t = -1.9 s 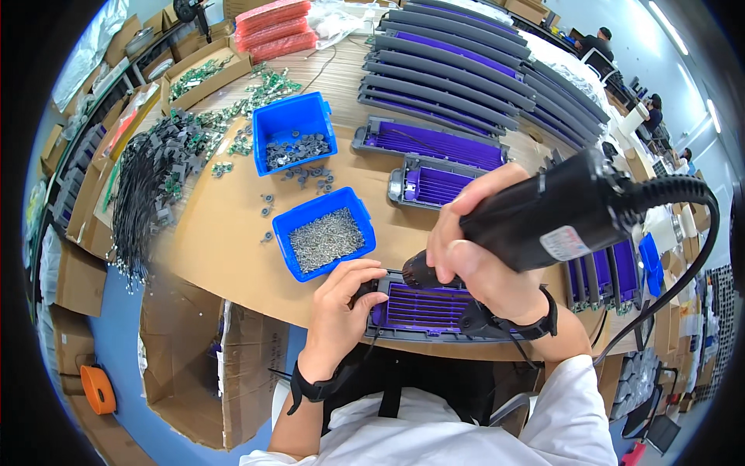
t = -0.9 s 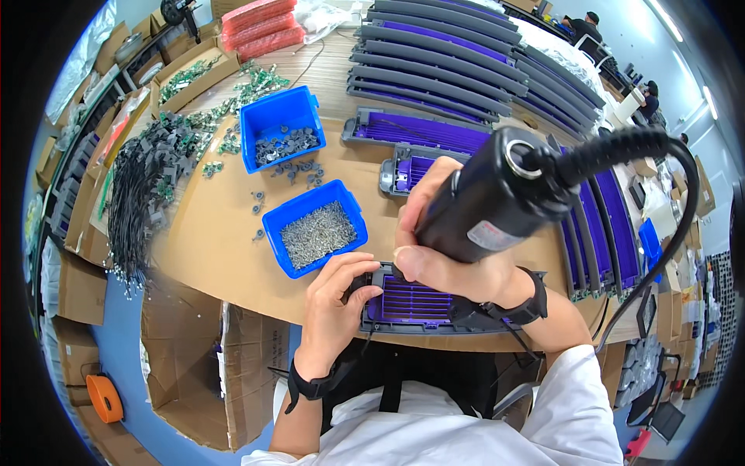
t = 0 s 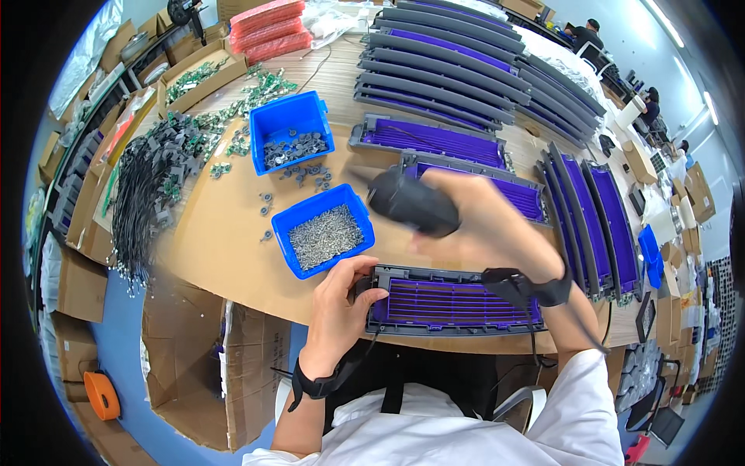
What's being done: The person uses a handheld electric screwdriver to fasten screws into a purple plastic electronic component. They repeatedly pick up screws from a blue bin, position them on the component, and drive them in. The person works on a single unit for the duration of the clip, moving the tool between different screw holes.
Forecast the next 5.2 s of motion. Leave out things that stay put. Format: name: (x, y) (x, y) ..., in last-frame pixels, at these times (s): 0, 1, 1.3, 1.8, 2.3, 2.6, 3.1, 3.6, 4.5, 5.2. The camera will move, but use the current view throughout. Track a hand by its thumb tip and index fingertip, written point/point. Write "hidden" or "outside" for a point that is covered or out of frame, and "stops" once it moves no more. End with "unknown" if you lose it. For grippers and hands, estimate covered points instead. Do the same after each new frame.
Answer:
black corded electric screwdriver: (413, 203) (381, 254) (381, 255) (414, 205) (538, 242) (561, 220) (516, 211) (513, 208) (543, 210) (496, 212)
purple and gray louvered plastic component: (454, 303) (450, 306) (451, 307) (464, 305) (477, 311) (476, 315) (468, 312) (468, 310) (456, 309) (449, 311)
left hand: (385, 291)/(376, 262) (374, 296)/(365, 286) (383, 293)/(365, 287) (382, 290)/(368, 283) (377, 284)/(367, 278) (379, 282)/(367, 272) (380, 285)/(379, 261) (384, 286)/(379, 261) (385, 286)/(381, 263) (386, 286)/(355, 228)
right hand: (415, 244)/(422, 204) (402, 274)/(401, 247) (402, 275)/(401, 247) (407, 250)/(426, 215) (574, 254)/(506, 228) (520, 277)/(489, 189) (442, 220)/(456, 190) (434, 219)/(449, 194) (468, 243)/(464, 181) (419, 245)/(418, 192)

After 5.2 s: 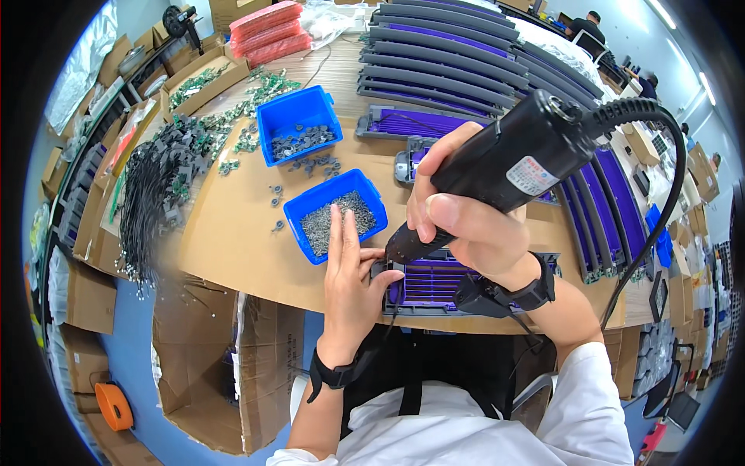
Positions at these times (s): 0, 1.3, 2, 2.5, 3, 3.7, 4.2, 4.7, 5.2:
black corded electric screwdriver: (501, 171) (516, 170) (499, 180) (523, 174) (460, 175) (461, 244) (464, 243) (468, 243) (600, 209)
purple and gray louvered plastic component: (463, 284) (465, 285) (464, 287) (470, 286) (478, 288) (498, 290) (497, 287) (482, 285) (486, 284)
left hand: (397, 272)/(363, 214) (398, 276)/(379, 262) (398, 275)/(377, 262) (397, 276)/(389, 248) (361, 260)/(351, 219) (382, 278)/(401, 251) (372, 275)/(384, 244) (352, 285)/(361, 257) (353, 289)/(357, 262)
right hand: (429, 207)/(424, 160) (452, 233)/(438, 178) (428, 225)/(427, 171) (465, 203)/(455, 149) (446, 207)/(460, 178) (483, 258)/(489, 237) (483, 262)/(486, 235) (481, 266)/(486, 237) (556, 235)/(564, 199)

